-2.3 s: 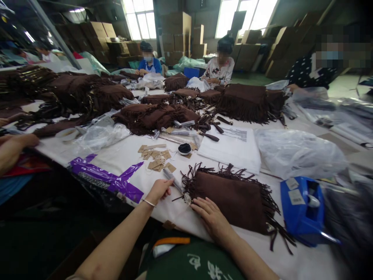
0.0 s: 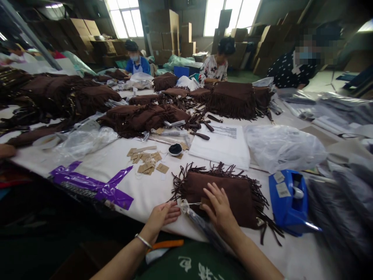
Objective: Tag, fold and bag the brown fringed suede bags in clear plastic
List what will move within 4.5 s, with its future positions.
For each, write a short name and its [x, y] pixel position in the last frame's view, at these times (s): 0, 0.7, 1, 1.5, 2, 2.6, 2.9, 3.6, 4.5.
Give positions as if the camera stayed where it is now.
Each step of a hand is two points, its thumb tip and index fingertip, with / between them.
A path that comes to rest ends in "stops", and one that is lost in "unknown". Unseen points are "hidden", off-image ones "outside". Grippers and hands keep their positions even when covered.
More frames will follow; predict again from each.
brown fringed suede bag: [220, 198] [222, 199] [223, 200] [219, 200] [219, 199] [218, 194] [212, 191] [217, 192] [216, 199]
left hand: [173, 201]/[177, 204] [192, 193]/[195, 193] [186, 175]/[194, 174] [190, 182]/[192, 170] [204, 201]/[212, 195] [202, 186]/[205, 175] [221, 220]/[233, 201] [222, 215]/[246, 212] [195, 182]/[195, 185]
right hand: [205, 207]/[204, 191] [211, 212]/[197, 199] [209, 215]/[195, 201] [198, 216]/[187, 205] [200, 216]/[187, 207] [212, 223]/[204, 206] [251, 211]/[248, 198] [280, 216]/[252, 203] [259, 215]/[248, 203]

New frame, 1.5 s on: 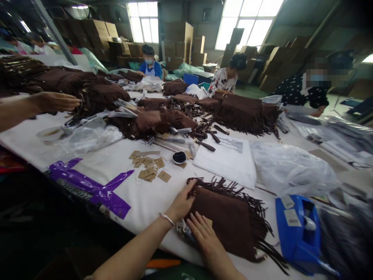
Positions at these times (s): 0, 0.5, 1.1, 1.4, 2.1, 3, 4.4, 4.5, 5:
brown fringed suede bag: [223, 220] [223, 220] [222, 213] [216, 208] [221, 211] [220, 219] [217, 219] [219, 219] [220, 224]
left hand: [194, 196]/[197, 183] [212, 225]/[219, 217] [206, 203]/[210, 191] [225, 245]/[239, 225] [227, 240]/[255, 242] [201, 199]/[200, 202] [213, 251]/[227, 249] [216, 245]/[228, 248] [212, 207]/[216, 208]
right hand: [199, 237]/[189, 222] [202, 237]/[189, 225] [216, 249]/[208, 227] [258, 239]/[256, 223] [294, 252]/[261, 231] [272, 249]/[257, 231] [236, 260]/[228, 235] [243, 266]/[233, 244] [226, 190]/[220, 184]

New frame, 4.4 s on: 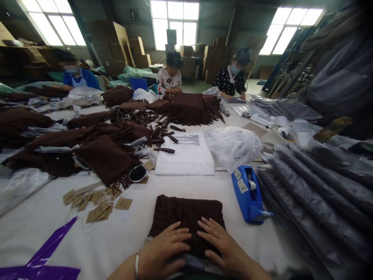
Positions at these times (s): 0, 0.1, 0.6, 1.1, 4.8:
brown fringed suede bag: [188, 223] [188, 226] [193, 232] [189, 228] [182, 233]
clear plastic bag with printed text: [185, 152] [185, 152] [185, 152] [185, 152] [189, 178]
left hand: [182, 267]/[194, 256] [181, 262]/[192, 256] [179, 216]/[183, 214] [178, 228]/[183, 227] unknown
right hand: [207, 258]/[197, 236] [213, 260]/[202, 243] [185, 193]/[181, 188] [179, 236]/[172, 218] [219, 205]/[215, 205]

